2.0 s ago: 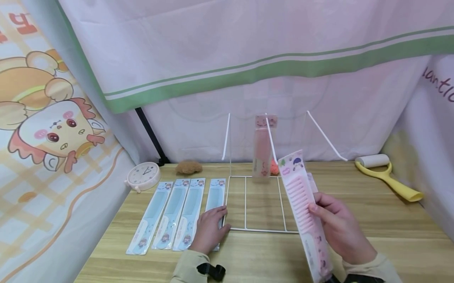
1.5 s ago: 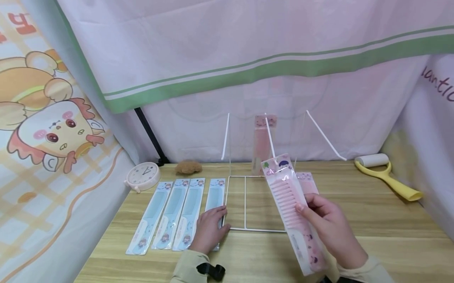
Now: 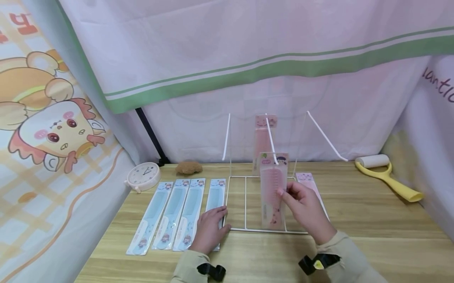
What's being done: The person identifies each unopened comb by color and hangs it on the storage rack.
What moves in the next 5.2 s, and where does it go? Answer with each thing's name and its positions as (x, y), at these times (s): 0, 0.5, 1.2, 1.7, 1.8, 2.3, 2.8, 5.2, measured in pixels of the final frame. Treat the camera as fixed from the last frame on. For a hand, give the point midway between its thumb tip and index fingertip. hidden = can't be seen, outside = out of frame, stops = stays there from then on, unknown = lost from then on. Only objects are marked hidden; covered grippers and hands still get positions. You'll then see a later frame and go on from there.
pink wide-tooth comb in packet: (273, 191) (271, 184) (271, 179) (271, 178) (271, 178) (271, 178) (271, 175) (268, 165)
right hand: (273, 188) (272, 183) (271, 176) (271, 176) (271, 177) (271, 177) (270, 174) (268, 164)

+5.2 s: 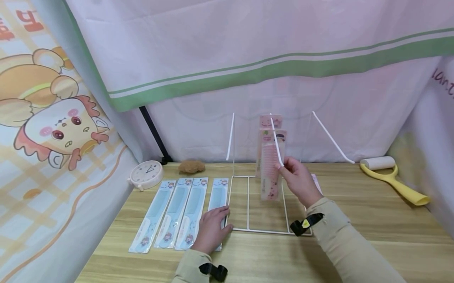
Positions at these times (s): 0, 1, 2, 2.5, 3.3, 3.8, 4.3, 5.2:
pink wide-tooth comb in packet: (272, 166) (272, 164) (270, 154) (270, 151) stops
pink fine-tooth comb in packet: (317, 186) (317, 186) (317, 186) (317, 186) (317, 186) (317, 186) (312, 212) (330, 216)
right hand: (272, 165) (272, 162) (270, 153) (271, 150) (287, 168) (301, 178) (309, 191) (319, 194)

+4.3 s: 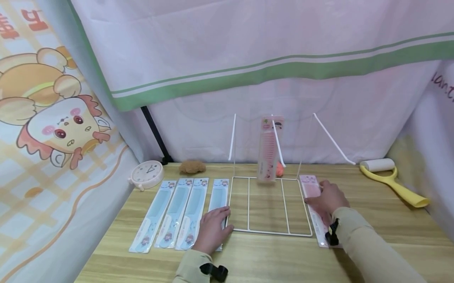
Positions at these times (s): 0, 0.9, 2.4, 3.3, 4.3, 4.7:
pink fine-tooth comb in packet: (316, 211) (333, 215) (337, 202) (311, 205) (302, 208) (302, 214)
right hand: (309, 192) (319, 195) (303, 190) (296, 200) (286, 198) (285, 200)

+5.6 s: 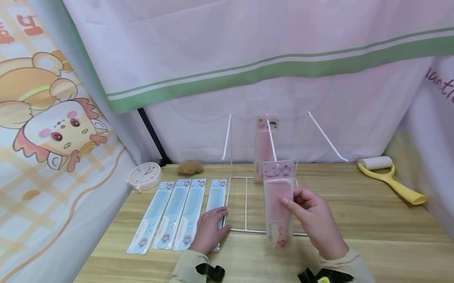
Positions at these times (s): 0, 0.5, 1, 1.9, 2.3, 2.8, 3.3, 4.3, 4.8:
pink fine-tooth comb in packet: (279, 204) (279, 203) (279, 202) (276, 194) (275, 189) (274, 186) (274, 183) (274, 178) (274, 176)
right hand: (279, 197) (279, 196) (278, 194) (276, 184) (275, 181) (274, 177) (274, 175) (273, 169) (273, 167)

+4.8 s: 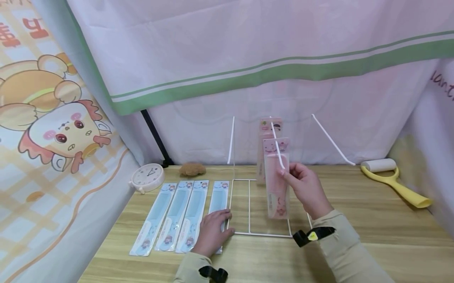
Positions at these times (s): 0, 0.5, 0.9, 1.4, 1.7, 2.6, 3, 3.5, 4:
pink fine-tooth comb in packet: (277, 178) (276, 174) (274, 168) (272, 161) (272, 158) (268, 152) stops
right hand: (276, 170) (275, 167) (274, 160) (271, 152) (271, 148) (279, 155) (284, 171) (290, 195) (290, 213)

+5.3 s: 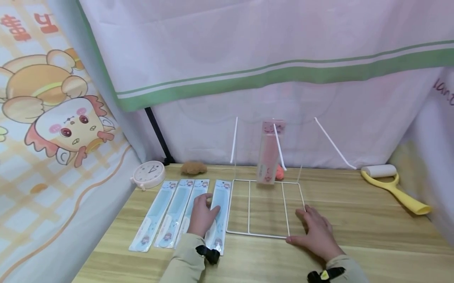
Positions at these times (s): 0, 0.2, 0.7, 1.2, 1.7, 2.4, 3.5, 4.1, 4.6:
blue comb in packet: (219, 216) (219, 216) (217, 212) (210, 195) (205, 195) (212, 203) (230, 207) (234, 204) (236, 197)
left hand: (213, 200) (213, 201) (208, 200) (199, 192) (193, 195) (199, 202) (216, 207) (222, 203) (224, 198)

